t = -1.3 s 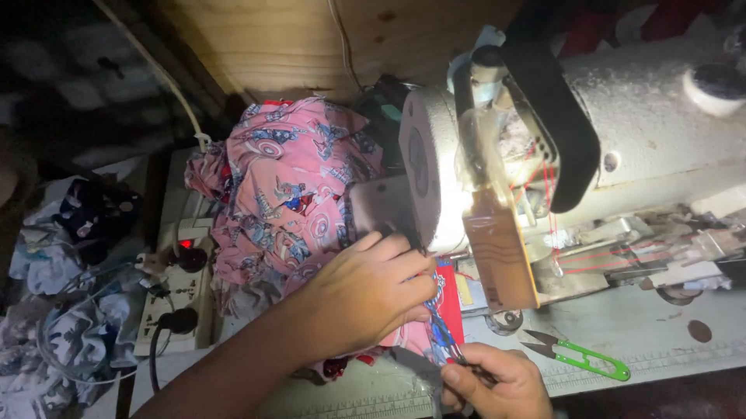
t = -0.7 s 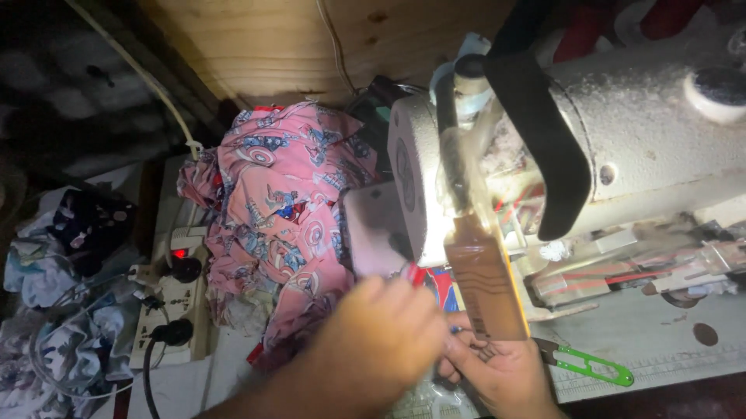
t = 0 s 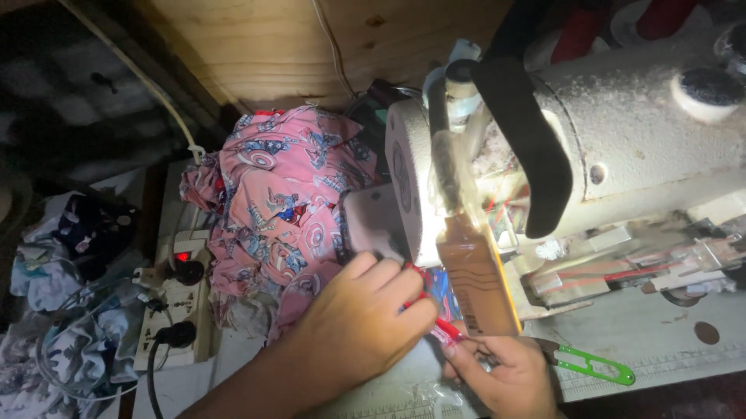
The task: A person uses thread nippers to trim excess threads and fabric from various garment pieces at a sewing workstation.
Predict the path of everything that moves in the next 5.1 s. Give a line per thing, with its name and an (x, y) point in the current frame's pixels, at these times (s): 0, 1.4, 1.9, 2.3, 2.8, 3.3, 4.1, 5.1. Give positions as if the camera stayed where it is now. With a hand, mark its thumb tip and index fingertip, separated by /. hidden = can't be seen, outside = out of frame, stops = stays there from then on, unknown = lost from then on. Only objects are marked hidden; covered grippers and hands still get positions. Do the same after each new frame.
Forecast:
green thread nippers: (586, 363) (586, 363) (586, 363) (586, 363) (567, 336) (410, 320) (448, 319) (422, 381)
red and pink superhero-print garment: (312, 300) (316, 317) (315, 314) (341, 288) (280, 368) (292, 331) (287, 355) (293, 369)
left hand: (431, 313)/(409, 321) (425, 252)/(408, 259) (428, 246)/(411, 248) (381, 200)/(372, 178) (361, 320)/(345, 311) (351, 331)/(350, 345) (365, 377)/(360, 390) (386, 379)/(392, 372)

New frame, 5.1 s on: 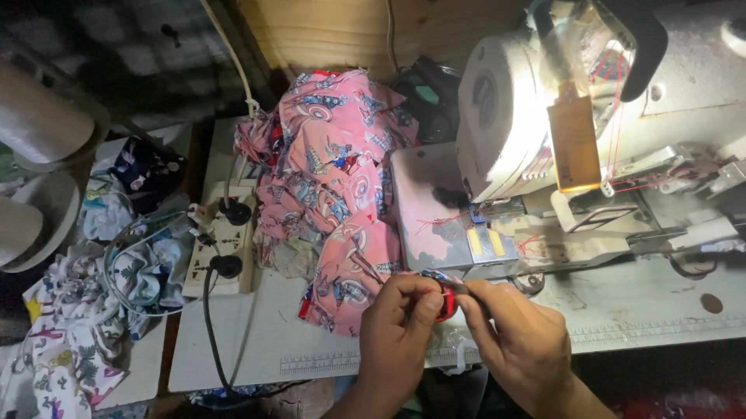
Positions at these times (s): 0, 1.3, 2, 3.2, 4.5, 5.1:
green thread nippers: (469, 293) (546, 314) (583, 298) (602, 301) stops
red and pink superhero-print garment: (356, 277) (377, 288) (390, 302) (414, 389) (409, 353) (396, 325)
left hand: (435, 294)/(437, 292) (473, 361)/(471, 363) (325, 294)/(322, 306) (307, 340)/(317, 338) (436, 336)/(425, 326) (451, 364)/(456, 330)
right hand: (463, 303)/(464, 288) (529, 317)/(538, 296) (565, 293)/(582, 275) (677, 374)/(670, 364) (491, 351)/(471, 336) (516, 366)/(495, 372)

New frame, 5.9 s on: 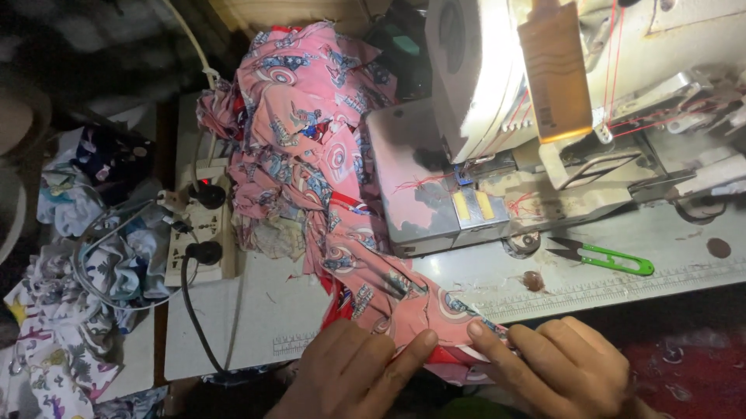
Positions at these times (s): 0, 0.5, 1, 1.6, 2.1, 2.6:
red and pink superhero-print garment: (396, 303) (401, 318) (398, 269) (426, 261) (424, 259) (417, 231)
left hand: (409, 361)/(430, 333) outside/(415, 347) (427, 144)/(406, 158) (440, 158)/(448, 122) (423, 151)/(440, 122) (408, 132)/(413, 83)
right hand: (487, 357)/(476, 328) (485, 381)/(479, 340) (453, 236)/(429, 252) (477, 256)/(466, 277) (474, 287)/(461, 291) (475, 250)/(459, 269)

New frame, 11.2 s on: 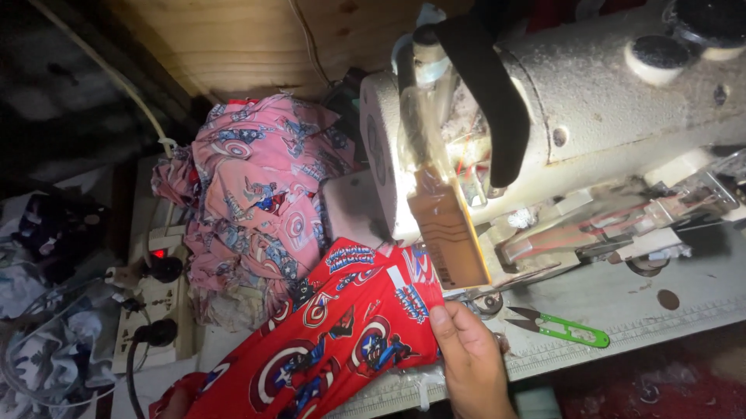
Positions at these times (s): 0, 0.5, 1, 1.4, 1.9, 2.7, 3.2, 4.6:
green thread nippers: (563, 328) (563, 328) (563, 328) (544, 328) (454, 320) (451, 362) (479, 350) (437, 369)
red and pink superhero-print garment: (332, 332) (342, 300) (325, 305) (340, 270) (287, 348) (294, 347) (282, 371) (276, 367)
right hand: (435, 311)/(419, 316) (588, 355)/(552, 338) (732, 368)/(692, 335) (536, 369)/(530, 345) (439, 336)/(448, 302) (406, 370)/(411, 370) (448, 361)/(440, 316) (414, 372)/(407, 352)

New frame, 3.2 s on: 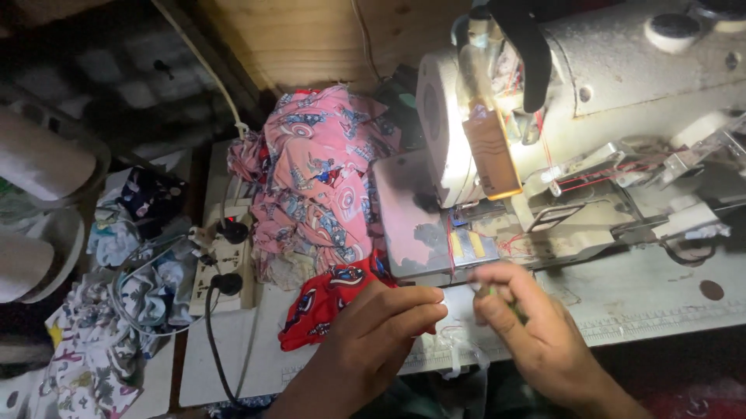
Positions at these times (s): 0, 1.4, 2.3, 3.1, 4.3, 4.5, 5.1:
green thread nippers: (508, 305) (468, 314) (465, 327) (470, 327) (532, 319) (532, 294) (566, 317)
red and pink superhero-print garment: (338, 300) (332, 300) (349, 312) (342, 306) (357, 330) stops
left hand: (422, 331)/(444, 312) (408, 321)/(427, 290) (395, 308)/(396, 264) (401, 315)/(407, 278) unknown
right hand: (480, 310)/(473, 276) (448, 317)/(442, 305) (438, 318)/(426, 316) (449, 333)/(454, 309) (515, 317)/(523, 289) (531, 301)/(533, 272) (477, 315)/(483, 302)

